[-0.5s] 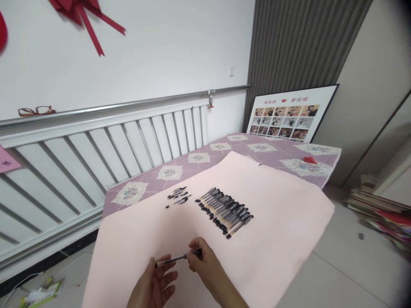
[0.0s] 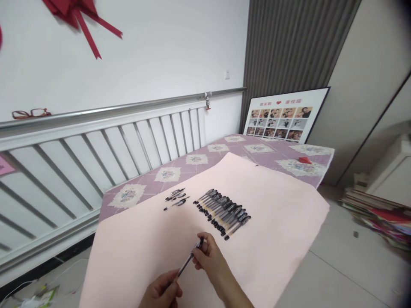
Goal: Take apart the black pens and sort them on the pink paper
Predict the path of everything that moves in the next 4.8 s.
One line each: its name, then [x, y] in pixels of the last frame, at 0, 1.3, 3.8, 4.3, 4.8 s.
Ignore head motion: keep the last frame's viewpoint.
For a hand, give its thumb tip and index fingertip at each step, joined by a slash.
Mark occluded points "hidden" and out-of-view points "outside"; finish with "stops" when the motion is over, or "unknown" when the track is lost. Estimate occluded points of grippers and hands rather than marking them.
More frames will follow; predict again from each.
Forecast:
black capped gel pen: [189, 258] [207, 240] [239, 226] stops
right hand: [192, 246]/[197, 237] [210, 233]/[210, 229] [238, 218]/[254, 211] [238, 219]/[247, 211] [224, 219]/[225, 215]

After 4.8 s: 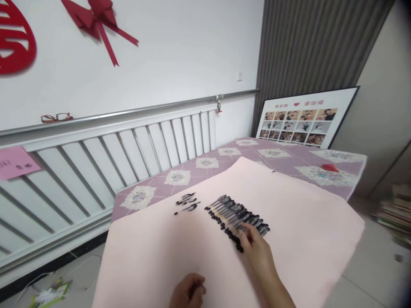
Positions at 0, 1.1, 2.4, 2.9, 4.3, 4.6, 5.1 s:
black gel pen with clear barrel: [187, 208] [187, 208] [188, 211] [188, 209] [201, 202] stops
left hand: [200, 284]/[204, 279] [195, 207]/[193, 205] [193, 209]/[192, 210] [193, 207]/[191, 210] [208, 202]/[206, 201] [210, 200]/[207, 199] [213, 197]/[210, 198]
right hand: [241, 231]/[241, 226] [227, 236]/[223, 233] stops

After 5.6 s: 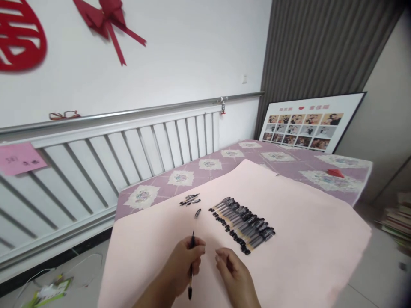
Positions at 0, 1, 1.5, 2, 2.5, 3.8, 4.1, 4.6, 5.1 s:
black gel pen with clear barrel: [191, 265] outside outside outside outside outside outside outside outside
left hand: [204, 248]/[202, 244] outside outside outside outside outside/[144, 294] outside outside outside
right hand: [217, 255]/[215, 254] outside outside outside outside outside outside outside outside

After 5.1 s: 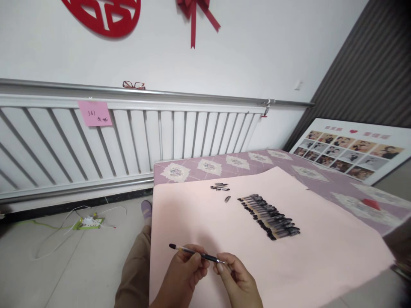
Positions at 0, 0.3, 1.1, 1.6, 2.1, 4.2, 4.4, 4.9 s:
black gel pen with clear barrel: [195, 253] [195, 255] [195, 254] [198, 258] [197, 256] [193, 246] [192, 243] [188, 242]
clear pen cap with black clip: [227, 198] [227, 198] [227, 198] [227, 198] [227, 198] [219, 207] [224, 226] [221, 250]
left hand: [202, 253]/[202, 251] [203, 256]/[203, 254] [203, 255]/[202, 253] [207, 257]/[207, 258] [205, 257]/[205, 258] [202, 245]/[200, 247] [198, 243]/[198, 244] [191, 240]/[192, 240]
right hand: [219, 261]/[217, 258] [218, 263]/[217, 266] [222, 262]/[218, 265] [223, 261]/[219, 277] [219, 266]/[217, 291] [223, 212]/[224, 203] [224, 230]/[222, 226] [218, 248]/[220, 249]

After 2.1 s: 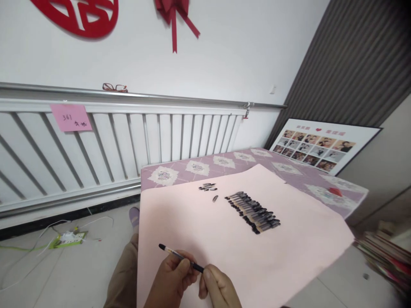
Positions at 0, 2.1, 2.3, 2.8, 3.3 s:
black gel pen with clear barrel: [183, 258] [182, 249] [180, 247] stops
clear pen cap with black clip: [215, 198] [206, 206] [211, 224] [207, 249] [200, 253]
left hand: [191, 258]/[192, 260] [190, 247]/[188, 249] [186, 245]/[186, 246] [179, 243]/[180, 242] [178, 243]/[179, 242]
right hand: [205, 266]/[203, 291] [210, 211]/[211, 202] [211, 229]/[210, 225] [206, 248]/[208, 249] [198, 254]/[200, 251]

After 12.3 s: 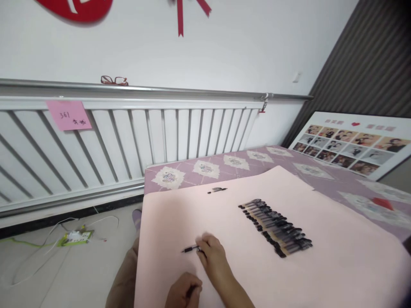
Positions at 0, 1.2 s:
right hand: [202, 250]/[195, 240] [214, 261]/[208, 254]

